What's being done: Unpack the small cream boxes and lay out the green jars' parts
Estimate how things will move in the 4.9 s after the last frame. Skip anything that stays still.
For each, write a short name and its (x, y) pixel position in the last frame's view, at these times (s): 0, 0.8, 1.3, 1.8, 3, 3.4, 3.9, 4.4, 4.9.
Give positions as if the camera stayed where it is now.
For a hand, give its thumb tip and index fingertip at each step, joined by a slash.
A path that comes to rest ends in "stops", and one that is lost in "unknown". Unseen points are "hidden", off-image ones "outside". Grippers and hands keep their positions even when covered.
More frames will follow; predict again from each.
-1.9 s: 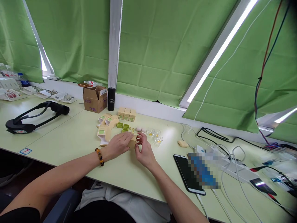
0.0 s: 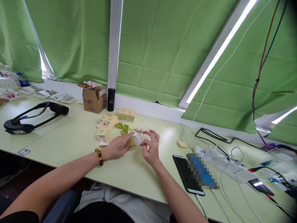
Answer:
small cream box with green label: (134, 140) (132, 137) (125, 128) (123, 128) (133, 134) (140, 133) (137, 134) stops
green jar lid: hidden (136, 139) (142, 140) (137, 143) (137, 146) stops
clear square jar body: hidden hidden (139, 140) (136, 147) (136, 150) stops
left hand: (130, 147)/(135, 133) (128, 142)/(137, 133) (122, 132)/(125, 119) (124, 129)/(123, 119) (127, 132)/(134, 132) (130, 139)/(134, 128) (132, 141)/(134, 131) (132, 144)/(134, 133) (132, 144)/(135, 132)
right hand: (144, 145)/(140, 148) (138, 138)/(139, 141) (145, 135)/(146, 138) (141, 140)/(140, 142) (138, 139)/(136, 135) (143, 136)/(142, 133) (140, 136)/(141, 135) (140, 136)/(139, 136) (141, 135)/(140, 136)

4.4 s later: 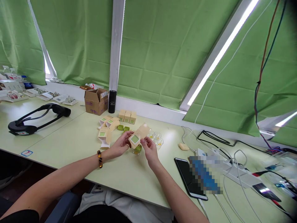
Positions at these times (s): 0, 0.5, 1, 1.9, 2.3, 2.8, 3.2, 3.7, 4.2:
small cream box with green label: (137, 136) (138, 136) (138, 137) (138, 140) (137, 140) (136, 142) (138, 143) (135, 133) (132, 148)
left hand: (133, 146)/(135, 135) (133, 146)/(136, 134) (135, 148)/(137, 135) (136, 151)/(135, 140) (135, 147)/(135, 137) (137, 154)/(134, 133) (135, 146)/(136, 142) (129, 137)/(128, 139) (128, 141)/(130, 140)
right hand: (141, 138)/(140, 138) (142, 137)/(141, 138) (142, 138)/(142, 136) (142, 138)/(140, 137) (141, 139)/(139, 138) (140, 139)/(139, 138) (141, 139)/(142, 138) (140, 143)/(141, 141) (145, 145)/(142, 143)

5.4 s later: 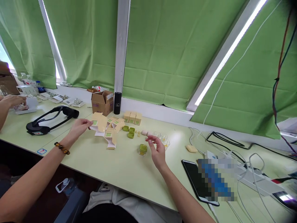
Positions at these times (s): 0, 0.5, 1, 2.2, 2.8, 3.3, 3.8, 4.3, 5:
small cream box with green label: (98, 124) (99, 137) (102, 136) stops
green jar lid: (143, 148) (143, 148) (143, 148) (143, 148) (143, 147) (150, 138) (143, 132) (135, 132) (145, 138)
clear square jar body: (142, 152) (142, 152) (142, 152) (142, 152) (143, 151) (146, 137) (139, 132) (140, 133) (144, 142)
white inner jar pot: hidden hidden hidden hidden hidden (145, 137) (139, 132) (139, 133) hidden
left hand: (95, 122)/(91, 128) (97, 134)/(92, 140) (118, 126)/(123, 122) (114, 138)/(118, 134) (135, 141)/(143, 136) (147, 144)/(150, 134) (138, 133)/(141, 131) (140, 136)/(138, 129) (140, 139)/(143, 134)
right hand: (150, 139)/(148, 137) (148, 140)/(147, 138) (149, 140)/(147, 139) (150, 148)/(146, 141) (144, 153)/(143, 144) (152, 140)/(146, 134) (151, 140)/(147, 135) (149, 141)/(147, 135) (142, 145)/(146, 137)

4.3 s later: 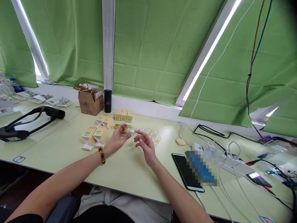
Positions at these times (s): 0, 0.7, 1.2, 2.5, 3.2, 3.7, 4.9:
green jar lid: (125, 130) (135, 136) (133, 137) (125, 131) stops
clear square jar body: (130, 131) (135, 140) (136, 140) (145, 135) (152, 138) (149, 139) (148, 138)
left hand: (131, 134)/(129, 127) (131, 137)/(133, 131) (132, 134)/(132, 135) (125, 128)/(124, 131) stops
right hand: (139, 139)/(138, 133) (133, 143)/(137, 134) (132, 142)/(135, 134) (144, 139)/(151, 131) (154, 138)/(152, 139) (152, 140)/(150, 141) (159, 142)/(155, 141)

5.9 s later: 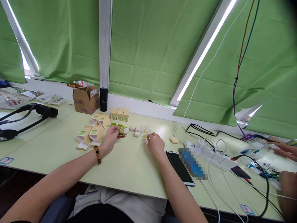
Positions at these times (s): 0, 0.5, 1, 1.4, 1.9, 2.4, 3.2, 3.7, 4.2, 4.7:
green jar lid: (122, 130) (122, 130) (127, 134) (129, 136) (130, 134) (133, 133) (130, 135) stops
white inner jar pot: (126, 131) (126, 131) (129, 134) (131, 135) (130, 134) (129, 134) (128, 137) (128, 138) (126, 134) (119, 123)
left hand: (122, 126)/(120, 130) (123, 128)/(121, 130) (130, 134)/(127, 134) (126, 135)/(129, 128) (126, 137)/(128, 130) (127, 136)/(132, 130) (129, 139)/(130, 136) (129, 140)/(129, 138) (127, 137)/(129, 132) (117, 121)/(120, 123)
right hand: (150, 139)/(147, 138) (137, 138)/(137, 130) (126, 138)/(129, 130) (127, 138)/(131, 131) (127, 137)/(130, 131) (130, 134)/(134, 131) (131, 135)/(128, 130) (130, 136)/(127, 132) (128, 138)/(129, 130) (130, 136)/(132, 131)

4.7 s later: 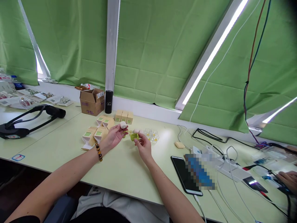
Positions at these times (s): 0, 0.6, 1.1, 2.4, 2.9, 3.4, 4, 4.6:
green jar lid: (134, 136) (149, 131) (148, 131) (134, 136) (132, 134) (135, 137) (133, 139) (133, 139)
white inner jar pot: (123, 125) (131, 130) hidden hidden hidden hidden hidden hidden
left hand: (122, 123)/(125, 125) (133, 131)/(132, 127) (136, 135)/(135, 135) (129, 141)/(139, 138) (132, 137)/(129, 132) (131, 139)/(133, 132) (131, 137)/(131, 139) (132, 140)/(134, 132)
right hand: (134, 138)/(136, 133) (149, 132)/(151, 129) (148, 133)/(150, 130) (138, 137)/(134, 136) (131, 142)/(134, 134) (132, 141)/(135, 133) (131, 142)/(132, 134) (133, 143)/(133, 131)

